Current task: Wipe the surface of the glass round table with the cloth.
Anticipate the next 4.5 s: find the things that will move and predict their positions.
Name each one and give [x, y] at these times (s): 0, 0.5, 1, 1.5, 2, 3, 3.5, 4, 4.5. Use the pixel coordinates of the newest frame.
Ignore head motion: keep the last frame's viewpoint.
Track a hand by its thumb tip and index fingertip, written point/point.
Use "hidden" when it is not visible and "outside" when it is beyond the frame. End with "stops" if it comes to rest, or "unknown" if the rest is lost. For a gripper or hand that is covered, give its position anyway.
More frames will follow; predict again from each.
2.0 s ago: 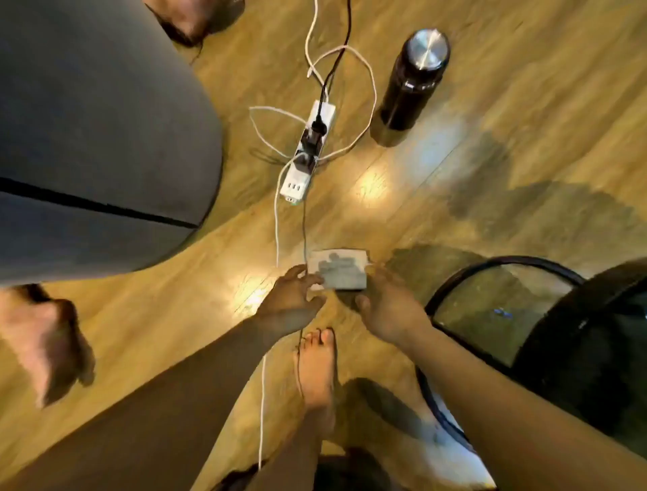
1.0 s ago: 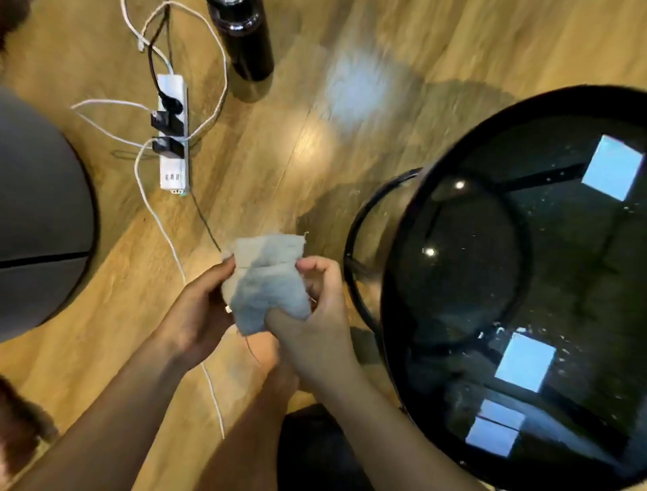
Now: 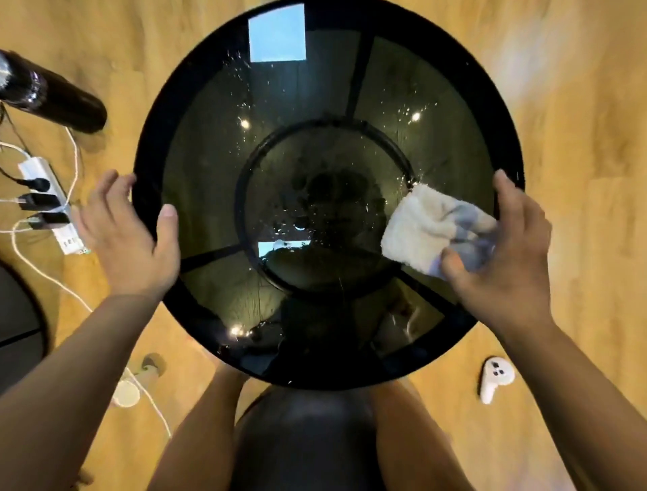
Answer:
light gray cloth: [437, 233] [368, 255] [370, 272] [278, 319] [495, 257] [377, 233] [206, 76] [211, 321] [244, 365]
left hand: [166, 209]/[133, 184] [179, 203]/[140, 172] [171, 203]/[129, 171] [173, 203]/[129, 169] [174, 204]/[130, 169] [164, 203]/[134, 171] [137, 205]/[130, 174] [139, 258]/[138, 235] [133, 305]/[145, 279]
right hand: [448, 245]/[490, 177] [346, 277]/[371, 252] [377, 287]/[387, 259] [263, 343]/[280, 314] [485, 262]/[523, 243] [365, 224]/[393, 194] [197, 89]/[213, 52] [200, 340]/[213, 302] [244, 383]/[253, 347]

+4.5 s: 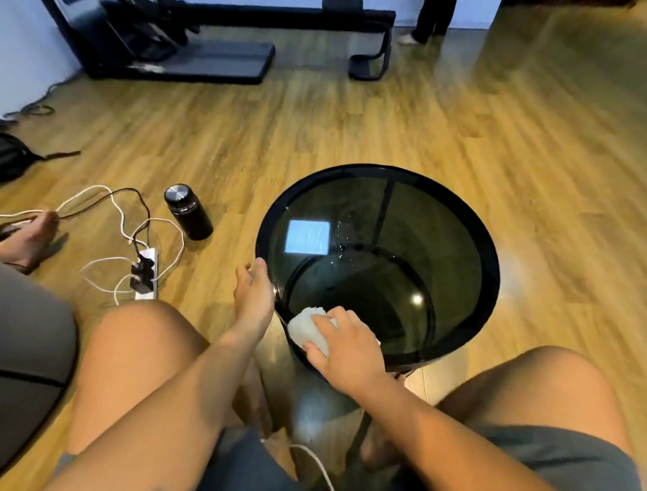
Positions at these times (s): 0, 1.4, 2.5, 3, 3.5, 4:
light gray cloth: [310, 329] [310, 326] [419, 259] [375, 280] [356, 300] [455, 245]
left hand: [255, 260]/[255, 262] [269, 236]/[251, 232] [262, 241]/[251, 235] stops
right hand: [308, 345]/[317, 321] [307, 336]/[315, 317] [420, 265]/[431, 250] [364, 289]/[382, 283] [351, 281]/[367, 268] [442, 259]/[456, 248]

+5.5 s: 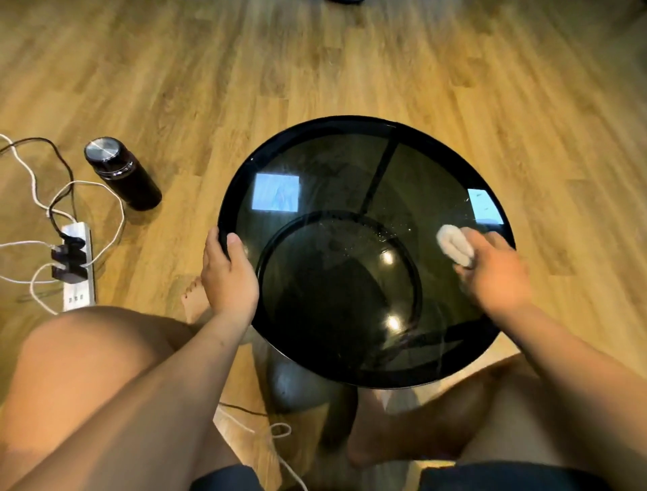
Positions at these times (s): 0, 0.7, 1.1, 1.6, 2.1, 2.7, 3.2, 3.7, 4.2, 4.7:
light gray cloth: [456, 246] [346, 285] [420, 226] [461, 228] [281, 345] [387, 271] [498, 211] [269, 227] [319, 200] [499, 209]
left hand: [226, 236]/[211, 224] [225, 236]/[212, 222] [253, 233]/[221, 212] [247, 236]/[226, 213] [254, 237]/[227, 214] [289, 251]/[269, 216] [284, 249]/[256, 211] [278, 248]/[240, 211] [281, 248]/[242, 210] [287, 254]/[254, 214]
right hand: [460, 267]/[461, 238] [358, 283]/[362, 270] [404, 234]/[418, 226] [456, 228]/[473, 225] [302, 368]/[294, 325] [372, 287]/[375, 264] [495, 221]/[505, 222] [282, 229]/[285, 228] [315, 210]/[323, 211] [492, 218]/[505, 223]

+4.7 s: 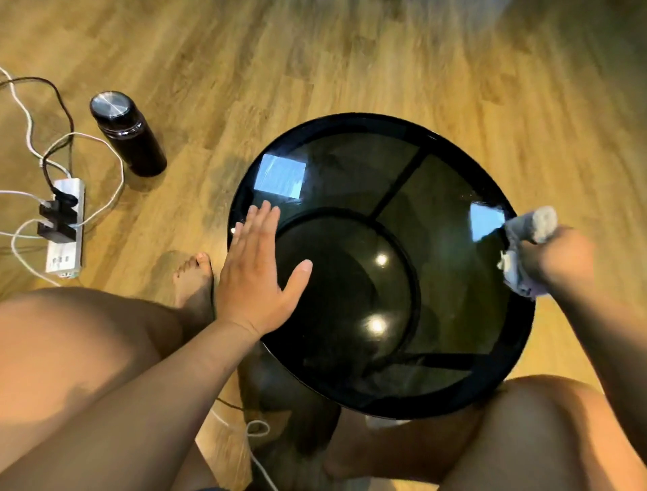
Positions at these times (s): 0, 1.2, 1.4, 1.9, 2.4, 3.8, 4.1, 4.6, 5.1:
light gray cloth: [528, 243] [308, 324] [296, 238] [256, 191] [353, 337] [421, 133] [252, 211] [464, 169] [438, 217]
left hand: [303, 258]/[273, 208] [298, 254]/[267, 207] [299, 255]/[265, 206] [304, 260]/[272, 203] [330, 283]/[318, 227] [319, 266]/[301, 215] [315, 265]/[293, 210] [316, 265]/[302, 214] [304, 257]/[288, 215]
right hand: [519, 251]/[531, 259] [296, 330]/[301, 297] [285, 244]/[287, 218] [259, 212]/[259, 181] [350, 348]/[348, 315] [403, 138]/[417, 125] [265, 240]/[251, 205] [447, 180]/[461, 165] [441, 224]/[445, 198]

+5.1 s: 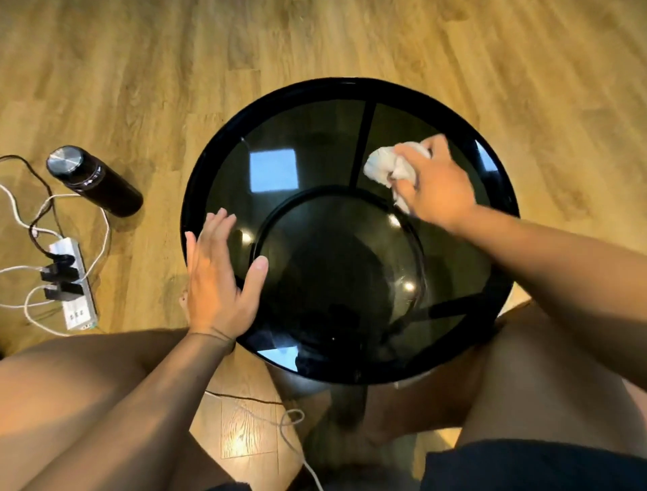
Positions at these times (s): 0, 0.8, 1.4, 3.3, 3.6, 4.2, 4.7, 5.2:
light gray cloth: [392, 168] [435, 223] [284, 344] [205, 156] [219, 146] [244, 127] [311, 294] [300, 99]
left hand: [255, 253]/[230, 216] [262, 255]/[237, 220] [263, 256]/[242, 220] [232, 246]/[190, 211] [273, 274]/[245, 218] [252, 252]/[220, 216] [254, 255]/[224, 218] [263, 250]/[238, 219]
right hand: [396, 174]/[393, 146] [450, 241]/[446, 207] [290, 364]/[289, 319] [208, 169]/[208, 150] unknown

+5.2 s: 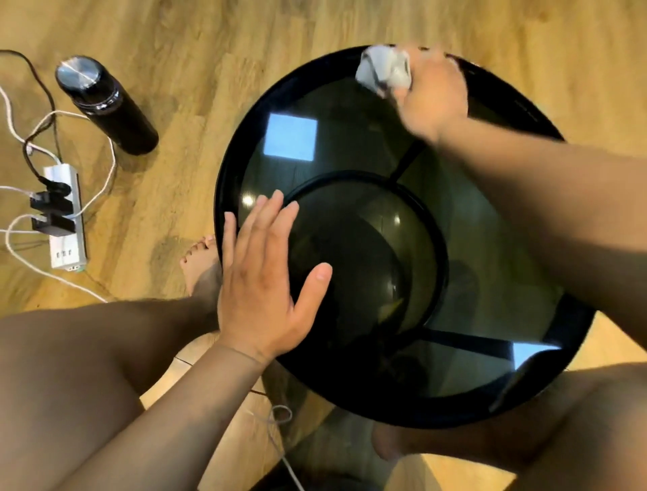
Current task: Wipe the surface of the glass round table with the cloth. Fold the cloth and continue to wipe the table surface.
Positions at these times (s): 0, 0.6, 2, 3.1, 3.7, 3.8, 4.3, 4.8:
light gray cloth: [384, 69] [426, 180] [548, 137] [463, 456] [590, 471] [581, 442] outside outside
left hand: [319, 252]/[291, 203] [323, 262]/[295, 210] [318, 261]/[294, 217] [421, 476]/[420, 419] [359, 418]/[337, 399] [338, 403]/[327, 406] unknown
right hand: [397, 85]/[400, 60] [437, 176]/[424, 151] [547, 156]/[565, 151] [598, 437]/[526, 395] outside outside unknown

